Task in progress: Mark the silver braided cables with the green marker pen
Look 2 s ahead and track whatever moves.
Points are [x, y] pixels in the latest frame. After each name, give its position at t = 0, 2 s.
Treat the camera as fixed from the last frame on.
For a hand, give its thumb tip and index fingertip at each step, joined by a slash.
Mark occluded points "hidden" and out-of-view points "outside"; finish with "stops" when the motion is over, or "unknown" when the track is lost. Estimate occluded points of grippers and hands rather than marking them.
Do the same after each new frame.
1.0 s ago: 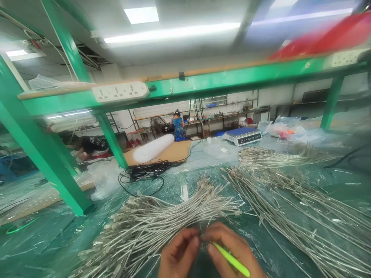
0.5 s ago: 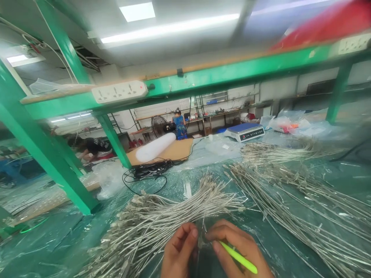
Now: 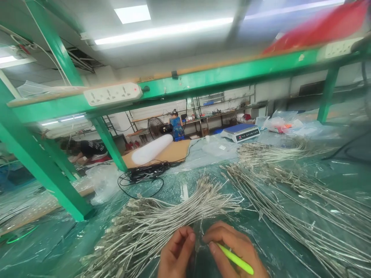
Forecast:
green marker pen: [234, 258] [232, 249]
silver braided cable: [199, 242] [202, 231]
left hand: [196, 235]/[196, 240] [201, 235]/[204, 242]
right hand: [213, 247]/[205, 250] [215, 235]/[207, 228]

